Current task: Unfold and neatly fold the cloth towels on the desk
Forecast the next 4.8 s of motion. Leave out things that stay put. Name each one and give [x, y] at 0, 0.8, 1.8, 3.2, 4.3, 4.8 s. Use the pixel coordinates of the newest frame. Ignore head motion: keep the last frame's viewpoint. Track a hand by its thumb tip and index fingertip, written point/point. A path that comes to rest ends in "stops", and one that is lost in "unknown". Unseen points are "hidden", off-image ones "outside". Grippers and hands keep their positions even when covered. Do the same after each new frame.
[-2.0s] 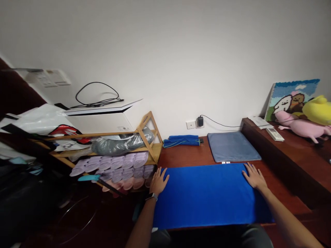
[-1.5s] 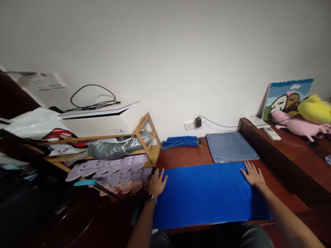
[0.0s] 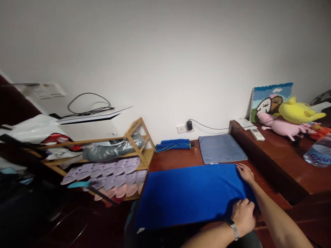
bright blue towel: [195, 195] [186, 195] [174, 205] [177, 188] [185, 194] [186, 191]
left hand: [256, 216]/[254, 212] [174, 204]/[175, 206] [132, 231]/[135, 235] [129, 182]/[128, 180] [168, 181]/[172, 177] [171, 189]/[171, 182]
right hand: [238, 166]/[235, 165] [182, 156]/[181, 156] [146, 178]/[143, 178] [201, 168]/[205, 166] [190, 185]/[191, 179] [192, 193]/[192, 180]

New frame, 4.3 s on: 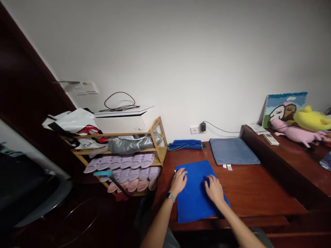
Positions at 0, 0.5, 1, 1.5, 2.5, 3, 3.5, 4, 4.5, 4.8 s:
bright blue towel: [198, 191] [197, 189] [201, 196] [199, 195] [204, 182] [209, 188] [215, 190] [218, 188] [215, 184] [211, 184]
left hand: [185, 176]/[188, 173] [187, 184]/[186, 177] [183, 170]/[182, 167] [187, 164]/[185, 162] [168, 170]/[170, 170] [170, 176]/[173, 175] [175, 174]/[180, 176] [178, 174]/[180, 177] [174, 170]/[173, 171] [171, 166]/[172, 168]
right hand: [207, 181]/[206, 176] [208, 188]/[207, 178] [222, 180]/[222, 180] [224, 179]/[222, 172] [245, 171]/[243, 172] [248, 172]/[242, 170] [255, 175]/[252, 174] [258, 174]/[251, 172] [262, 168]/[254, 166] [260, 164]/[254, 163]

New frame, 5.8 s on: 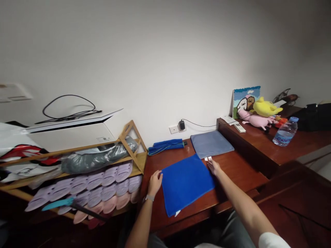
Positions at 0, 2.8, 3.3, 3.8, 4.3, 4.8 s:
purple towel: hidden hidden hidden [278, 215] [168, 151] [169, 155]
blue towel with green trim: hidden hidden hidden [272, 201] [167, 140] [168, 144]
left hand: [164, 173]/[163, 172] [165, 186]/[162, 181] [165, 187]/[162, 181] stops

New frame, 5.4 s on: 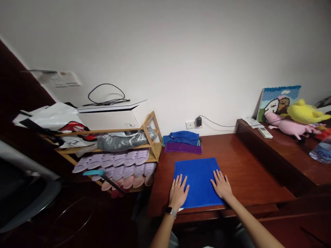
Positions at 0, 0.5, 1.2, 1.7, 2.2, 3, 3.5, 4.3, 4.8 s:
left hand: [188, 185]/[187, 175] [190, 179]/[188, 171] [181, 167]/[179, 161] [185, 167]/[184, 160] [187, 170]/[186, 162] [211, 186]/[209, 176] [177, 190]/[175, 180] stops
right hand: [211, 179]/[214, 171] [209, 166]/[212, 159] [209, 165]/[212, 159] [211, 167]/[213, 160] [211, 167]/[213, 160] [213, 183]/[215, 173] [215, 184]/[217, 175] [217, 188]/[219, 179] [209, 165]/[211, 159]

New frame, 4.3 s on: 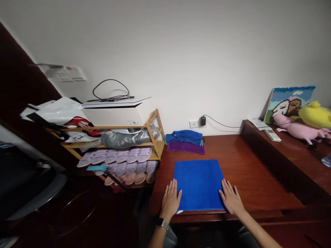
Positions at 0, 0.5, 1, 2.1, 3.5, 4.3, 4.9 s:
bright blue towel: [199, 184] [199, 184] [199, 184] [199, 184] [226, 179] [235, 164] [231, 143]
left hand: [179, 191]/[177, 179] [180, 190]/[177, 179] [206, 168]/[204, 161] [199, 170]/[198, 162] [165, 178]/[164, 173] stops
right hand: [219, 190]/[221, 181] [212, 166]/[214, 160] [212, 167]/[214, 160] [212, 167]/[214, 160] [226, 189]/[225, 178] [226, 178]/[228, 168] [222, 156]/[224, 150]

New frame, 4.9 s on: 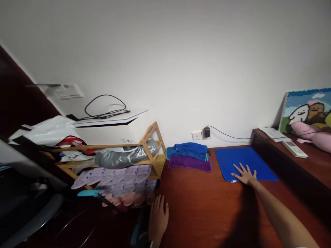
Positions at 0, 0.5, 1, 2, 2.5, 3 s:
bright blue towel: [244, 163] [241, 173] stops
purple towel: [190, 163] [190, 163] [195, 189] [218, 235] outside [255, 223]
left hand: [166, 204]/[165, 196] [166, 205]/[165, 197] [166, 206]/[166, 197] outside unknown
right hand: [233, 173]/[235, 165] [206, 178]/[203, 173] [205, 220]/[201, 214] [260, 237]/[248, 212] unknown

